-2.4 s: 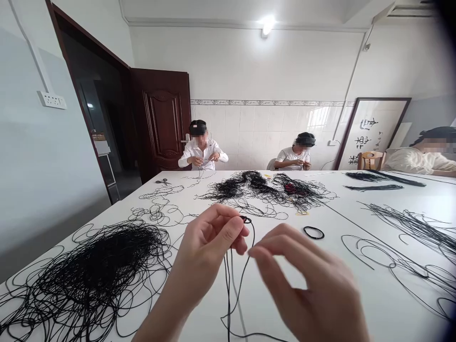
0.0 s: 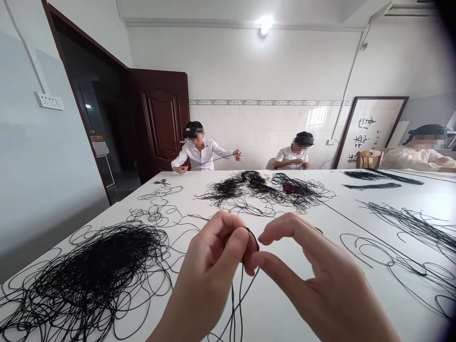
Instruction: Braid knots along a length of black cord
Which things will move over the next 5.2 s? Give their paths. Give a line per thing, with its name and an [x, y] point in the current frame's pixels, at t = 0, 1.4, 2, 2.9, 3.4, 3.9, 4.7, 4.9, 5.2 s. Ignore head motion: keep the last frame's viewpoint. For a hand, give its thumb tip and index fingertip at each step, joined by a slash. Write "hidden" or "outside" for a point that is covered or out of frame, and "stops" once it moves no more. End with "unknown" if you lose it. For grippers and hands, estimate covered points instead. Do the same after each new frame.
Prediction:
knotted black cord: [252, 238] [249, 247] [260, 245] [262, 254] [264, 247] [262, 241] [282, 260] [276, 257] [269, 261]
left hand: [245, 225]/[248, 248] [241, 242]/[244, 254] [252, 242]/[251, 246] [244, 249]/[269, 268] [248, 245]/[250, 260] [242, 240]/[248, 257] [244, 251]/[265, 255] [249, 264]/[267, 260] [263, 262]/[254, 270]
right hand: [263, 248]/[268, 248] [252, 250]/[240, 243] [272, 247]/[272, 254] [283, 248]/[275, 262] [278, 267]/[276, 266] [257, 262]/[247, 270] [279, 263]/[276, 261] [282, 261]/[280, 264] [282, 251]/[277, 263]

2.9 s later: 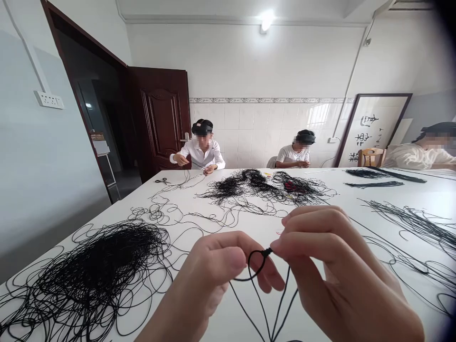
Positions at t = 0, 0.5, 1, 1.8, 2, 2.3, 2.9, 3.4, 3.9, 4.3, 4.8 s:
knotted black cord: [267, 252] [268, 245] [267, 239] [288, 258] [281, 255] [274, 259] [270, 241] [267, 239] [268, 251] [267, 259] [265, 253]
left hand: [248, 247]/[275, 266] [252, 243]/[254, 258] [246, 238]/[252, 255] [248, 248]/[270, 253] [254, 262]/[273, 258] [268, 260]/[258, 268] [249, 251]/[252, 266] [247, 248]/[250, 268] [247, 249]/[247, 264] [258, 254]/[267, 273] [259, 255]/[263, 264]
right hand: [288, 246]/[281, 260] [283, 265]/[282, 264] [262, 260]/[251, 268] [285, 261]/[282, 259] [287, 259]/[285, 262] [287, 249]/[282, 261] [261, 262]/[270, 284] [262, 274]/[261, 302] [293, 271]/[295, 263] [272, 264]/[270, 270] [280, 250]/[275, 260]

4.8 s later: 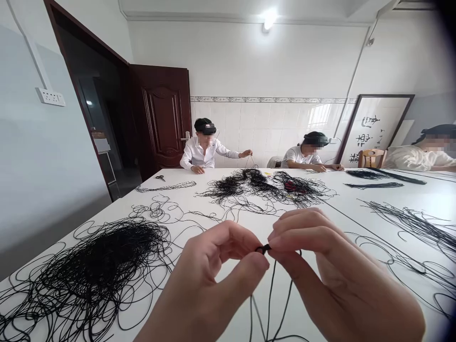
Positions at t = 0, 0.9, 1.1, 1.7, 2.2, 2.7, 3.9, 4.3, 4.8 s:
knotted black cord: [266, 248] [271, 258] [270, 254] [276, 261] [266, 233] [266, 236] [271, 253] [271, 250] [270, 247]
left hand: [261, 250]/[264, 259] [257, 254]/[269, 270] [253, 252]/[266, 268] [260, 262]/[268, 278] [245, 242]/[250, 255] [246, 239]/[251, 256] [262, 247]/[266, 270] [264, 238]/[273, 259] [260, 249]/[261, 264]
right hand: [281, 245]/[277, 254] [275, 252]/[275, 260] [279, 251]/[275, 258] [282, 248]/[280, 265] [258, 258]/[269, 269] [255, 270]/[251, 301] [278, 252]/[278, 258] [278, 244]/[274, 250] [278, 246]/[278, 249]

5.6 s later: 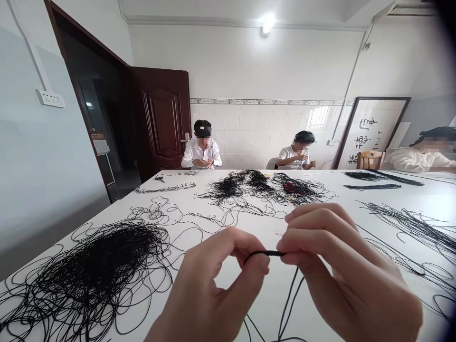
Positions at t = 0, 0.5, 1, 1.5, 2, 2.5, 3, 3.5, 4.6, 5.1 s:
knotted black cord: [274, 253] [262, 230] [268, 238] [294, 258] [269, 258] [268, 246] [268, 253] [282, 268] [275, 269] [273, 271]
left hand: [257, 254]/[266, 269] [254, 234]/[252, 250] [254, 246]/[257, 263] unknown
right hand: [290, 242]/[287, 258] [275, 239]/[282, 221] [265, 261]/[274, 302] [299, 256]/[294, 248] [280, 253]/[276, 259] [255, 252]/[258, 247] [277, 257]/[256, 245] [283, 267]/[290, 269] [286, 267]/[290, 282] [278, 266]/[278, 272]

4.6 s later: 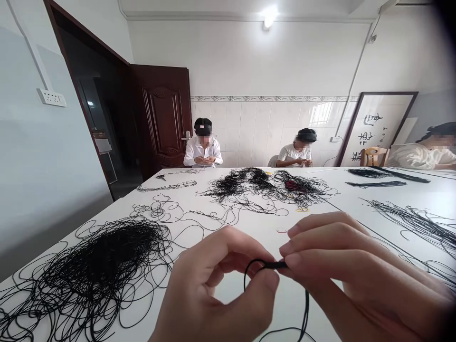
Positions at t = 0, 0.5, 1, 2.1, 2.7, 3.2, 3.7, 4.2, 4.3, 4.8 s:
left hand: [262, 269]/[278, 274] [252, 273]/[269, 282] [255, 265]/[272, 280] [247, 267]/[262, 276] [246, 266]/[262, 266] [247, 267]/[262, 273] [248, 264]/[265, 269] [249, 265]/[264, 274] [248, 266]/[262, 273] [250, 269]/[262, 276]
right hand: [290, 263]/[294, 279] [282, 262]/[282, 269] [284, 261]/[283, 269] [281, 265]/[283, 266] [282, 262]/[281, 265] [281, 261]/[282, 265] [279, 259]/[283, 268] [274, 261]/[278, 270] [272, 263]/[276, 270] [275, 260]/[279, 269]

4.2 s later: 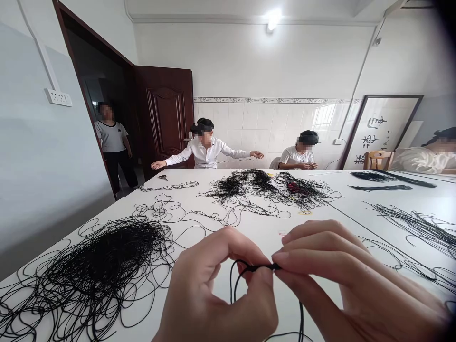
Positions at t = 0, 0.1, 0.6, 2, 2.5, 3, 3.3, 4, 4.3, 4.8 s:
knotted black cord: [273, 267] [272, 267] [272, 268] [271, 266] [269, 262] [274, 255] [275, 256] [272, 257] stops
left hand: [252, 267]/[267, 276] [251, 268]/[265, 275] [253, 271]/[265, 278] [255, 267]/[269, 273] [254, 265]/[271, 275] [257, 261]/[266, 261] [253, 258]/[264, 265] [246, 263]/[261, 264] [245, 263]/[262, 269] [244, 261]/[262, 268]
right hand: [277, 263]/[282, 273] [275, 265]/[279, 272] [278, 263]/[282, 271] [286, 263]/[288, 276] [289, 264]/[287, 271] [292, 259]/[297, 265] [292, 259]/[295, 266] [291, 261]/[291, 267] [291, 264]/[294, 274] [288, 262]/[292, 270]

